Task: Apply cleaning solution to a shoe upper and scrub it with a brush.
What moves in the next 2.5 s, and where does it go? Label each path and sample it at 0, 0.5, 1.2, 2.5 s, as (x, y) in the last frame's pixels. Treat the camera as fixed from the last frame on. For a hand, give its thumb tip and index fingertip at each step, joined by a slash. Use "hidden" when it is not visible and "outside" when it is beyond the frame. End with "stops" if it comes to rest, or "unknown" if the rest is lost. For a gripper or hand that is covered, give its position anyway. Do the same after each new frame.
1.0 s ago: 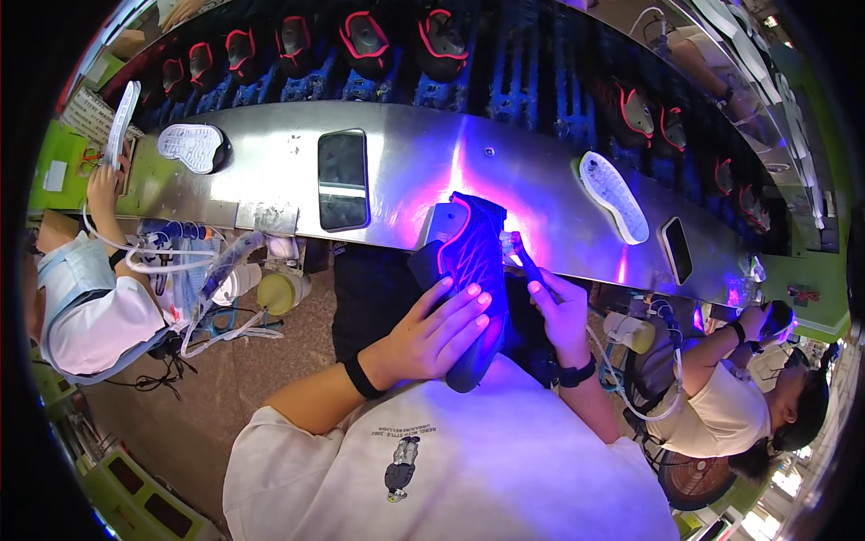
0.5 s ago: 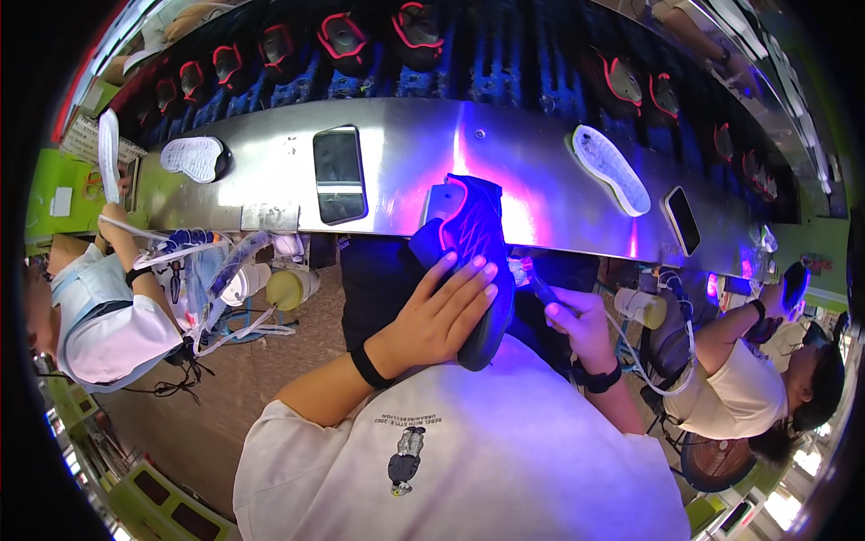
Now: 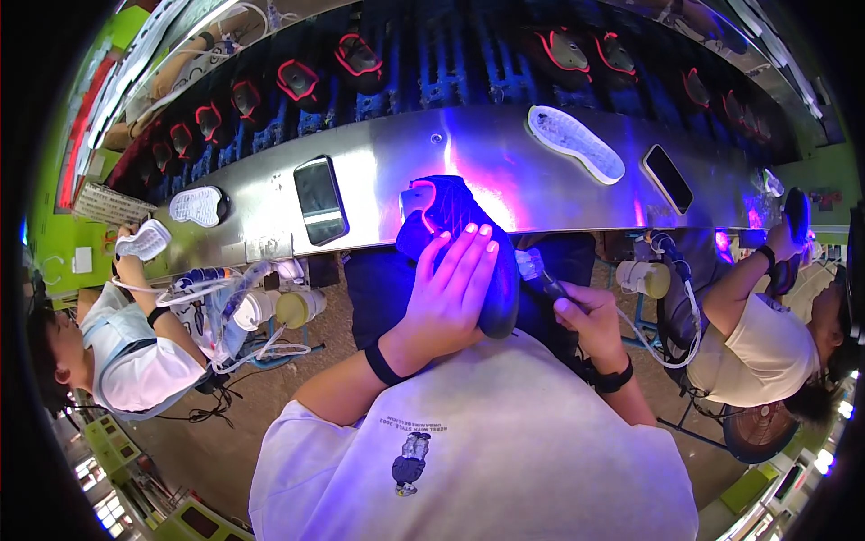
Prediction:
black shoe upper with red trim: (465, 250) (494, 227) (485, 161) (512, 229)
dark-handled brush: (546, 281) (579, 290) (596, 202) (562, 202)
left hand: (490, 301)/(495, 245) (529, 264)/(523, 188) (521, 201)/(498, 102) (510, 233)/(497, 204)
right hand: (555, 303)/(548, 283) (577, 315)/(569, 295) (593, 229)/(597, 202) (574, 225)/(571, 200)

